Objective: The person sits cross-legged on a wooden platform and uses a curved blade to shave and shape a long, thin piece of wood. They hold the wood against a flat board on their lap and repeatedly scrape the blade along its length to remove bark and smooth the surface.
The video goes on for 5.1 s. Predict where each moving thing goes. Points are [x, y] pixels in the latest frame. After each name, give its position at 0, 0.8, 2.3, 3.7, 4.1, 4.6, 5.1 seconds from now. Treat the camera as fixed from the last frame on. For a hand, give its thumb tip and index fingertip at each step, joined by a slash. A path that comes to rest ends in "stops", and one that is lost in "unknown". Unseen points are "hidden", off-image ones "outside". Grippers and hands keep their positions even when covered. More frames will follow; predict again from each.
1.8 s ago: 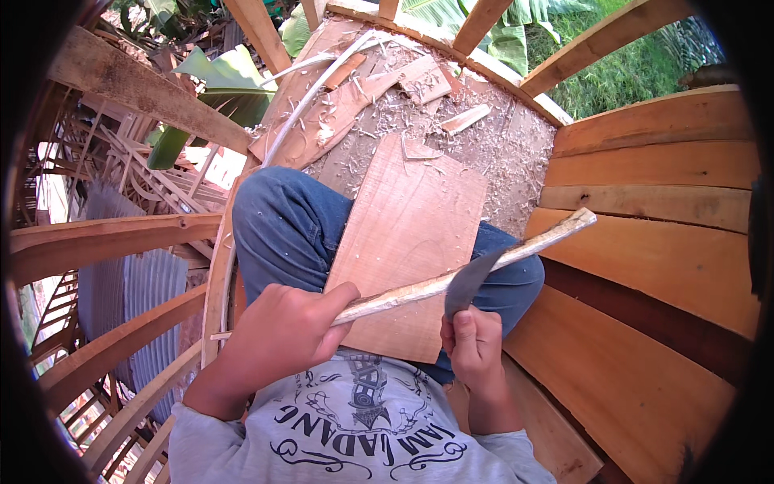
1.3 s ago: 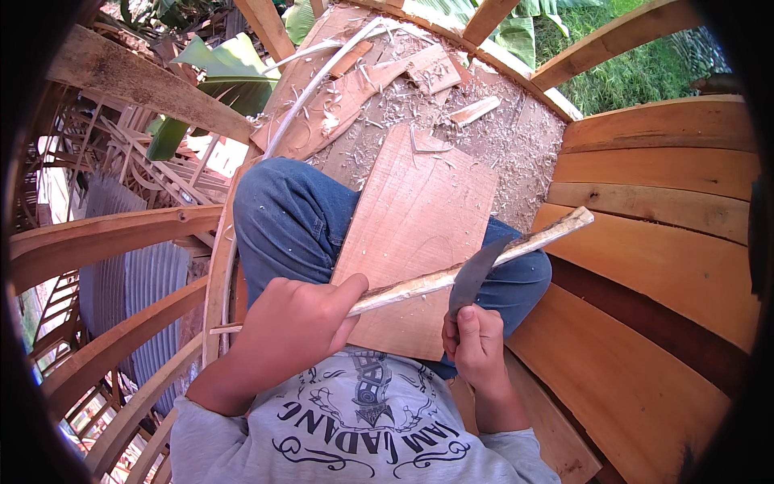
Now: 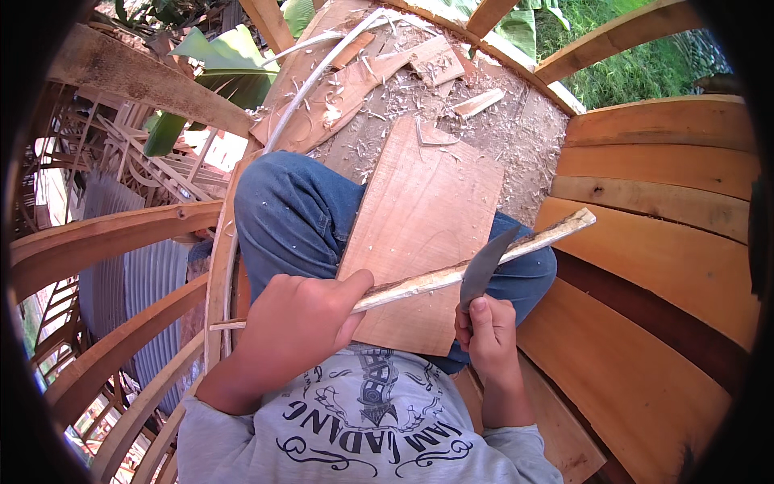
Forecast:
long thin wooden stick: [423, 282] [426, 286] [462, 233] [463, 230] [492, 234] [490, 233] [467, 200]
curved knife with wooden handle: [478, 276] [533, 276] [432, 286] [515, 269] [466, 302] [461, 296] [421, 285]
left hand: [356, 312]/[360, 297] [357, 312]/[362, 297] [405, 310]/[417, 312] [412, 338]/[410, 338] [418, 352]/[416, 344] [414, 356]/[411, 349] [392, 317]/[392, 313]
right hand: [499, 292]/[476, 326] [517, 292]/[486, 323] [443, 300]/[462, 297] [510, 284]/[522, 300] [439, 315]/[513, 297] [470, 292]/[521, 277] [414, 300]/[476, 297]

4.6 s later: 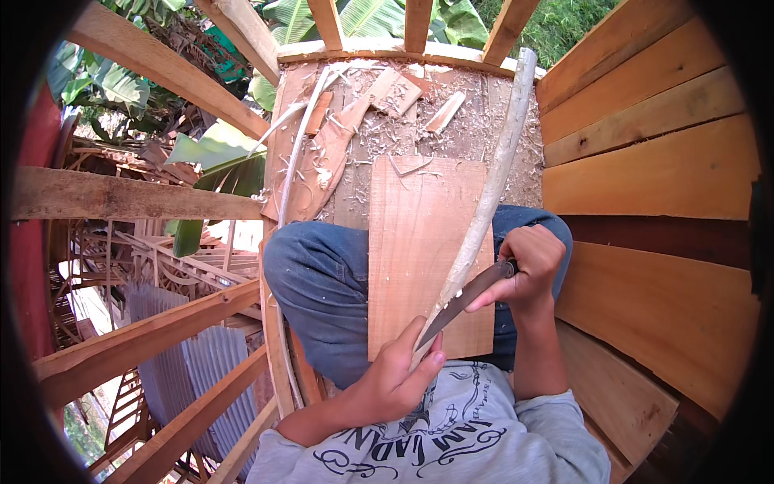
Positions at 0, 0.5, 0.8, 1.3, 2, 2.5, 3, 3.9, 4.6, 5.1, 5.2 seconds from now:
long thin wooden stick: [476, 230] [444, 210] [463, 209] [460, 213] [430, 243] [449, 230] [459, 251] [432, 244] [426, 237] stops
curved knife with wooden handle: [469, 294] [433, 295] [454, 289] [460, 272] [464, 220] [459, 264] [504, 220] [424, 260] [425, 256] [485, 211] [397, 296]
left hand: [442, 358]/[440, 353] [411, 329]/[415, 327] [426, 339]/[425, 325] [424, 345]/[419, 333] [408, 328]/[407, 324] [408, 340]/[402, 323] [400, 340]/[392, 321] [362, 313]/[356, 301] stops
right hand: [470, 288]/[524, 258] [428, 310]/[489, 290] [435, 311]/[508, 274] [477, 246]/[530, 238] [450, 228]/[505, 227] [462, 266]/[507, 264] [481, 258]/[503, 261] [417, 283]/[443, 281] [421, 283]/[440, 281] [445, 255]/[454, 266] [422, 283]/[444, 290]

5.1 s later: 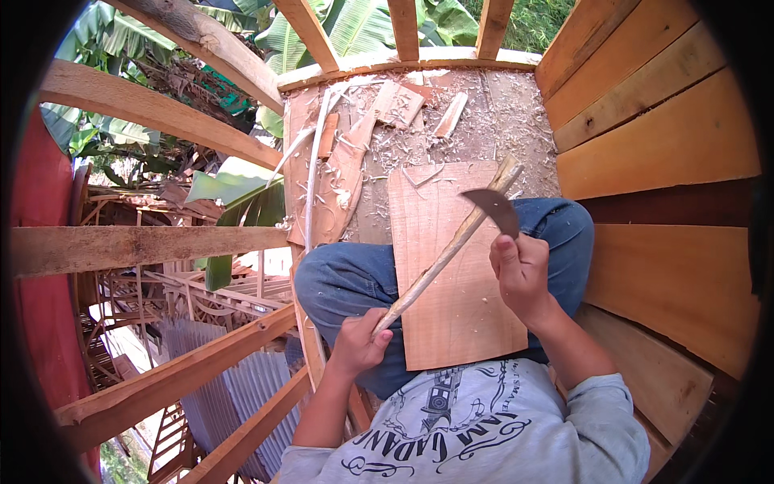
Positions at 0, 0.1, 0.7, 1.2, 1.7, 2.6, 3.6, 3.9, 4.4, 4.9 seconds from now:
long thin wooden stick: [447, 254] [448, 250] [444, 255] [450, 262] [451, 258] [450, 261] [456, 258] [458, 260] stops
curved knife with wooden handle: [499, 212] [427, 307] [439, 288] [431, 307] [457, 264] [450, 279] [480, 262] [456, 294] [455, 285] [443, 294]
left hand: [393, 328]/[388, 316] [395, 329]/[388, 315] [402, 345]/[386, 324] [405, 348]/[392, 331] [405, 345]/[388, 333] [407, 347]/[391, 329] [403, 333]/[391, 320] stops
right hand: [466, 261]/[478, 270] [448, 291]/[471, 294] [449, 305]/[477, 298] [446, 316]/[472, 310] [463, 281]/[484, 282] [472, 264]/[493, 265] [496, 274]/[511, 283] [479, 299]/[499, 300] [466, 303]/[489, 303] [461, 300]/[480, 301]

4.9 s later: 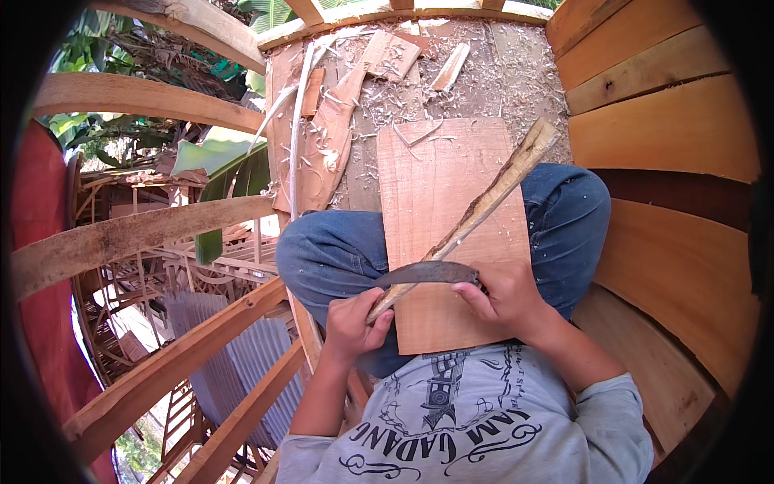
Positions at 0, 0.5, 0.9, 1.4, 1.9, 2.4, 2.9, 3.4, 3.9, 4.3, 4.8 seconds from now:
long thin wooden stick: [463, 230] [470, 223] [481, 229] [484, 233] [478, 231] [468, 235] [468, 232] [468, 224] [460, 224] [457, 219] [456, 218]
curved knife with wooden handle: [438, 271] [429, 281] [446, 278] [460, 267] [455, 268] [488, 243] [495, 224] [500, 233] [669, 178] [486, 215] [671, 156]
left hand: [392, 309]/[381, 294] [390, 308]/[381, 294] [396, 310]/[382, 294] [401, 314]/[384, 295] [400, 315]/[382, 295] [402, 325]/[384, 295] [406, 325]/[389, 292] [401, 324]/[384, 292] stops
right hand: [459, 279]/[480, 280] [450, 291]/[475, 291] [463, 286]/[483, 290] [467, 282]/[484, 285] [470, 280]/[481, 276] [494, 298]/[492, 296] [491, 287]/[490, 296] [493, 297]/[500, 297] [661, 186]/[641, 202] [483, 289]/[488, 295] [659, 171]/[635, 170]

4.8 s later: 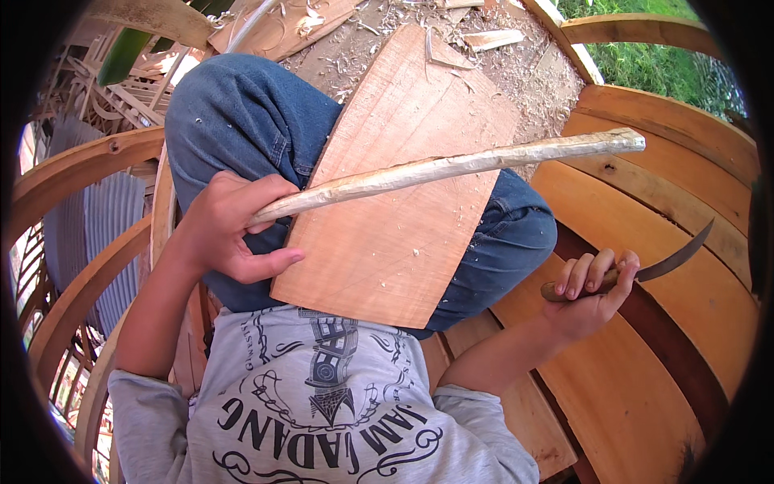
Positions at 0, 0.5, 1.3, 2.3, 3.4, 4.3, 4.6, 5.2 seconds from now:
long thin wooden stick: [438, 168] [441, 149] [437, 107] [446, 138] [442, 155] [428, 152] [447, 174] [456, 166]
curved knife with wooden handle: [659, 269] [581, 177] [563, 154] [493, 126] [377, 214] [471, 158] [451, 179] [376, 225]
left hand: [293, 254]/[296, 201] [295, 251]/[289, 199] [319, 194]/[304, 213] [364, 232]/[346, 225] [326, 256]/[306, 232] [306, 261]/[293, 233] [313, 264]/[301, 234] [308, 257]/[302, 230]
right hand: [640, 270]/[625, 253] [560, 203]/[546, 178] [528, 184]/[541, 168] [497, 176]/[506, 184] [421, 235]/[437, 233] [459, 217]/[476, 220] [445, 230]/[460, 238] [424, 242]/[439, 250]

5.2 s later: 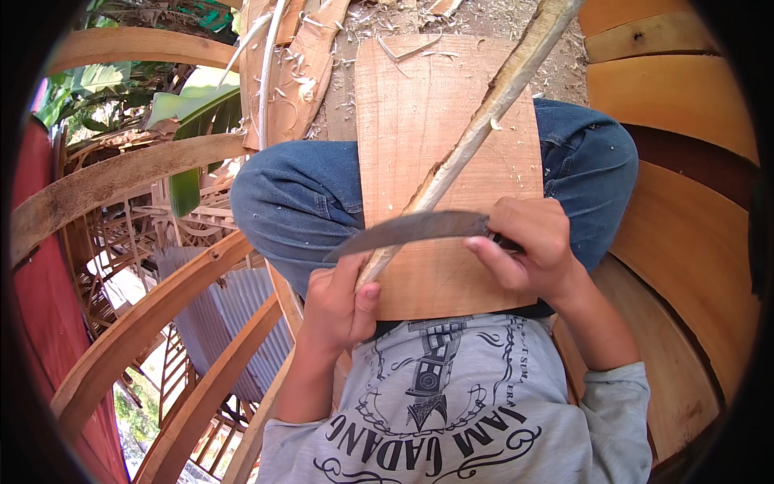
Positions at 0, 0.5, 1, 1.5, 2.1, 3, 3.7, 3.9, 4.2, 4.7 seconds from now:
long thin wooden stick: [476, 133] [483, 126] [500, 145] [465, 136] [501, 133] [495, 180] [482, 157] [490, 161] [495, 163] [501, 167]
curved knife with wooden handle: [426, 225] [453, 192] [459, 229] [498, 202] [517, 170] [568, 88] [505, 187] [492, 216] [490, 217] [503, 220]
left hand: [381, 276]/[375, 256] [381, 279]/[372, 259] [387, 282]/[379, 262] [380, 275]/[384, 287] [410, 320]/[401, 311] [420, 336]/[419, 314] [415, 328]/[400, 300] stops
right hand: [477, 220]/[496, 221] [488, 218]/[503, 217] [500, 230]/[518, 221] [494, 225]/[517, 233] [537, 157]/[579, 167] [566, 107]/[596, 143] [495, 228]/[558, 217] [506, 228]/[565, 219] [501, 240]/[550, 223] [517, 235]/[552, 222]

